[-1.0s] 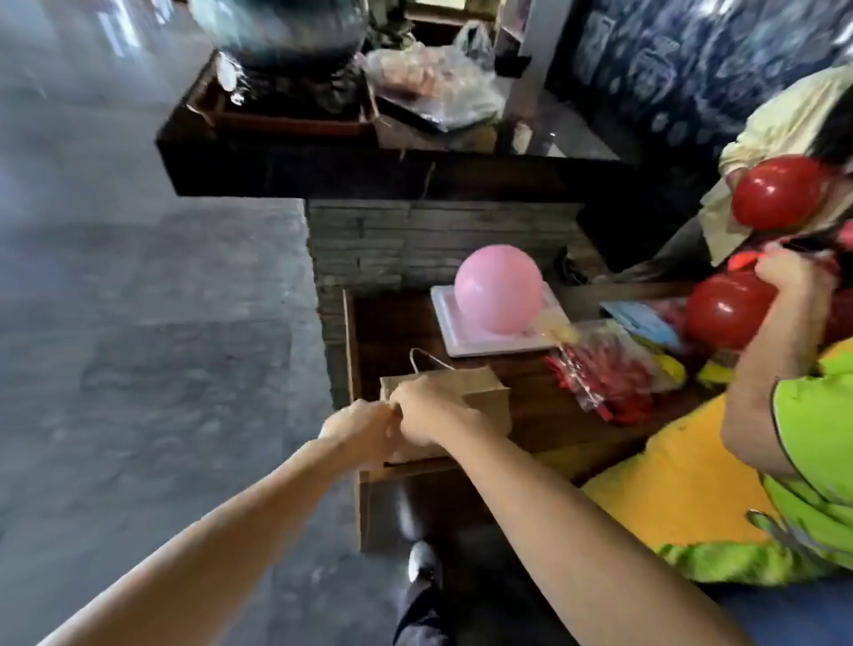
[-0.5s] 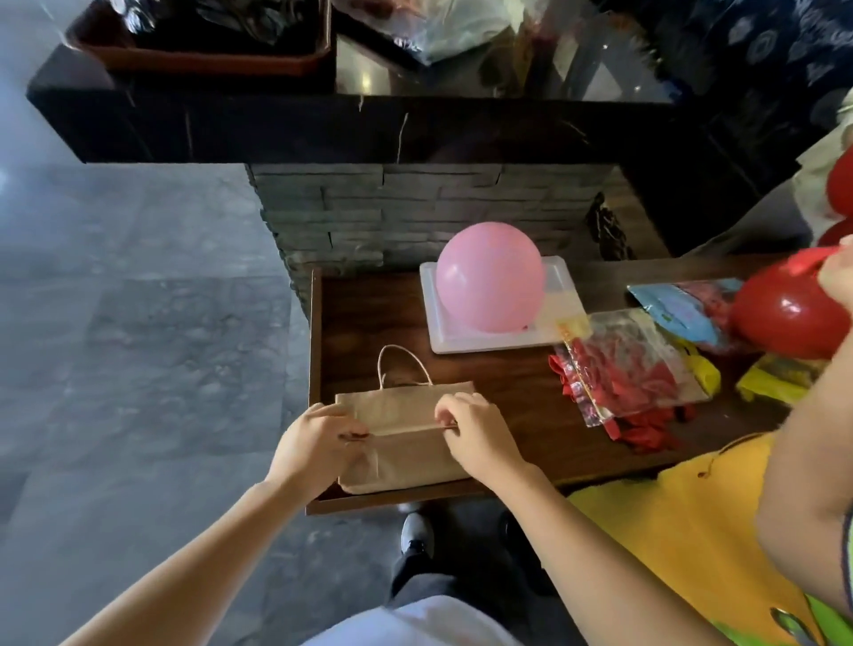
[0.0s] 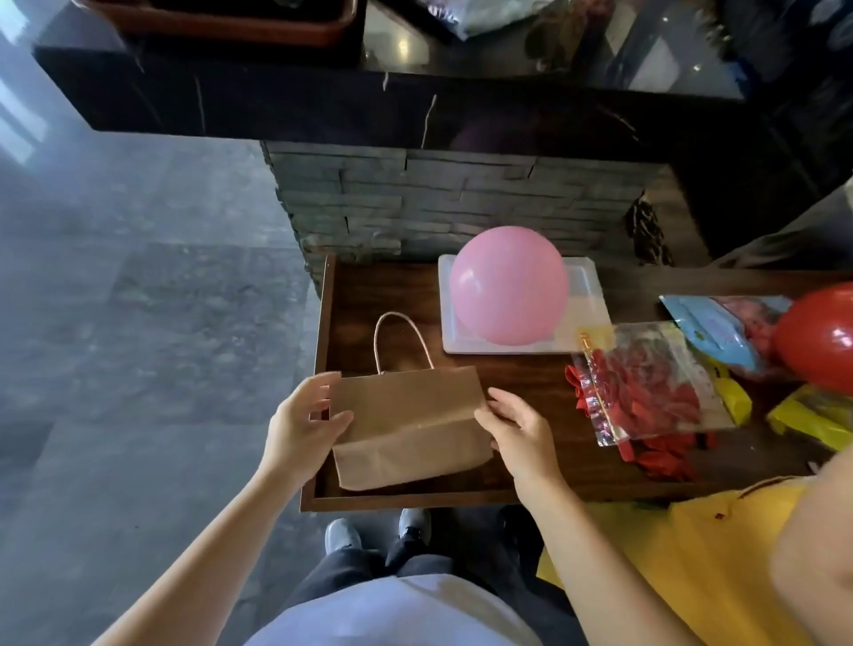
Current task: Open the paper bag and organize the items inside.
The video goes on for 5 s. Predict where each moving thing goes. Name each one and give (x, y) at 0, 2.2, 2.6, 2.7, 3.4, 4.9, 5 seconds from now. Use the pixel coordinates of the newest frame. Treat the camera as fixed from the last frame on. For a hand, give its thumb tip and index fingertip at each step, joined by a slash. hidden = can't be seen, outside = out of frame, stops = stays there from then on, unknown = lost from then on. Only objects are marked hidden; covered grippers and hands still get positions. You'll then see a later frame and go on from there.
brown paper bag: (408, 428) (400, 450) (400, 463) (402, 462) (395, 470) (388, 434) (385, 435)
small red and white carton: hidden hidden (391, 456) (393, 455) (392, 473) (356, 463) (366, 457)
left hand: (352, 415)/(344, 374) (373, 434)/(383, 445) (374, 406)/(370, 416) (370, 403)/(376, 415) (362, 452)/(357, 449) (384, 382)/(382, 414) (387, 391)/(384, 426)
right hand: (477, 410)/(484, 389) (386, 460)/(401, 431) (418, 433)/(419, 428) (419, 431)/(420, 427) (425, 424)/(418, 426) (386, 429)/(374, 391) (403, 422)/(381, 380)

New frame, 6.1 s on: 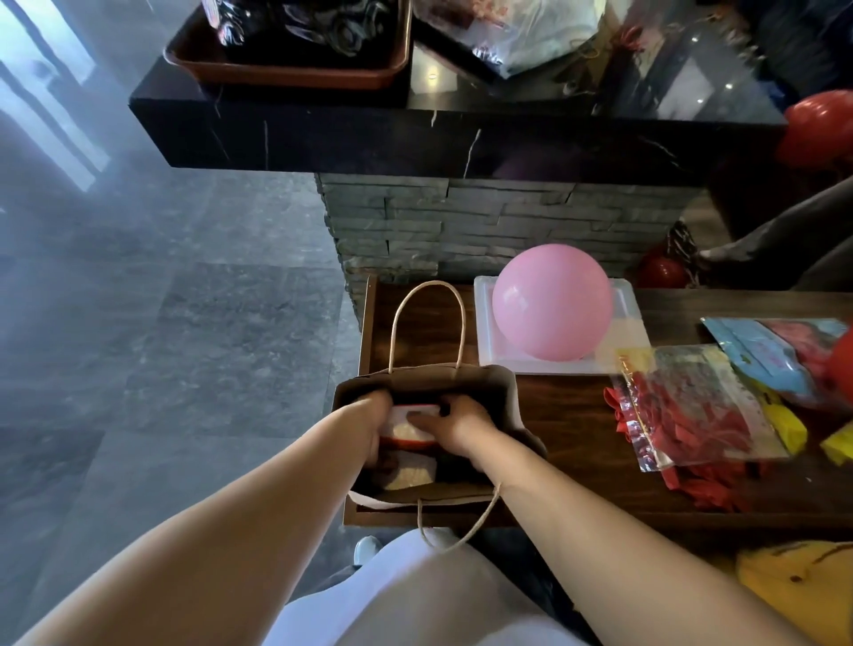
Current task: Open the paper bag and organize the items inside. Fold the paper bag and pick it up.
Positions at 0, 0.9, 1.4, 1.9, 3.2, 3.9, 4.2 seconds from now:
brown paper bag: (429, 437) (433, 434) (439, 442) (440, 454) (437, 450) (441, 454) (432, 458)
left hand: (413, 387)/(408, 418) (428, 428)/(424, 404) unknown
right hand: (408, 413)/(425, 404) (427, 413)/(423, 407) (454, 450)/(459, 449) (451, 447)/(453, 444) (508, 466)/(505, 417) (470, 441)/(478, 431) (446, 455)/(437, 448)

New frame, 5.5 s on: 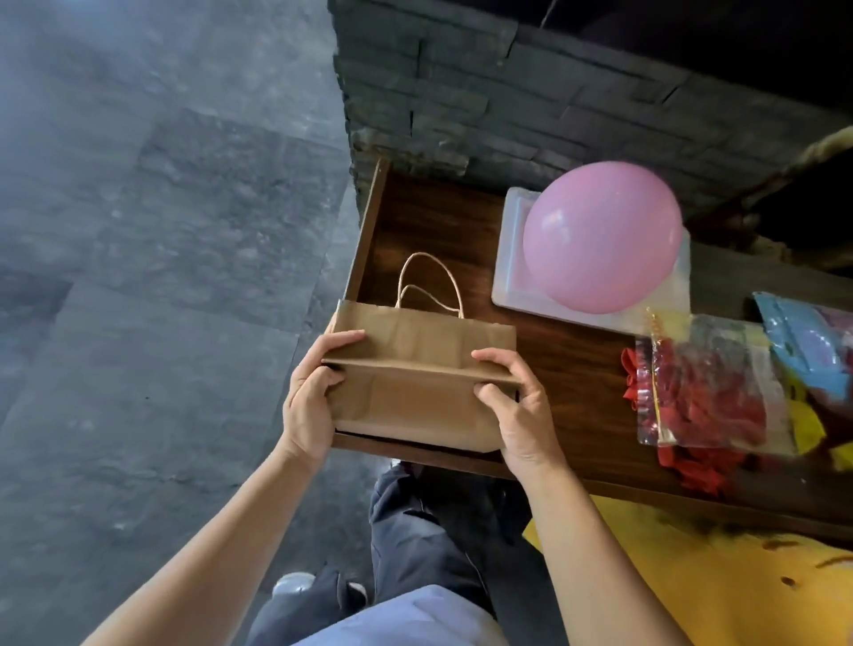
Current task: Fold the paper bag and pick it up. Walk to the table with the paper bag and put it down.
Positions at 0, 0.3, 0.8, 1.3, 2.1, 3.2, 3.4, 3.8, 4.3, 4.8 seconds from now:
brown paper bag: (420, 377) (214, 425) hidden hidden hidden hidden hidden hidden hidden hidden
left hand: (339, 376)/(370, 342) (99, 458)/(118, 404) unknown
right hand: (473, 389)/(471, 360) (298, 397)/(286, 367) unknown

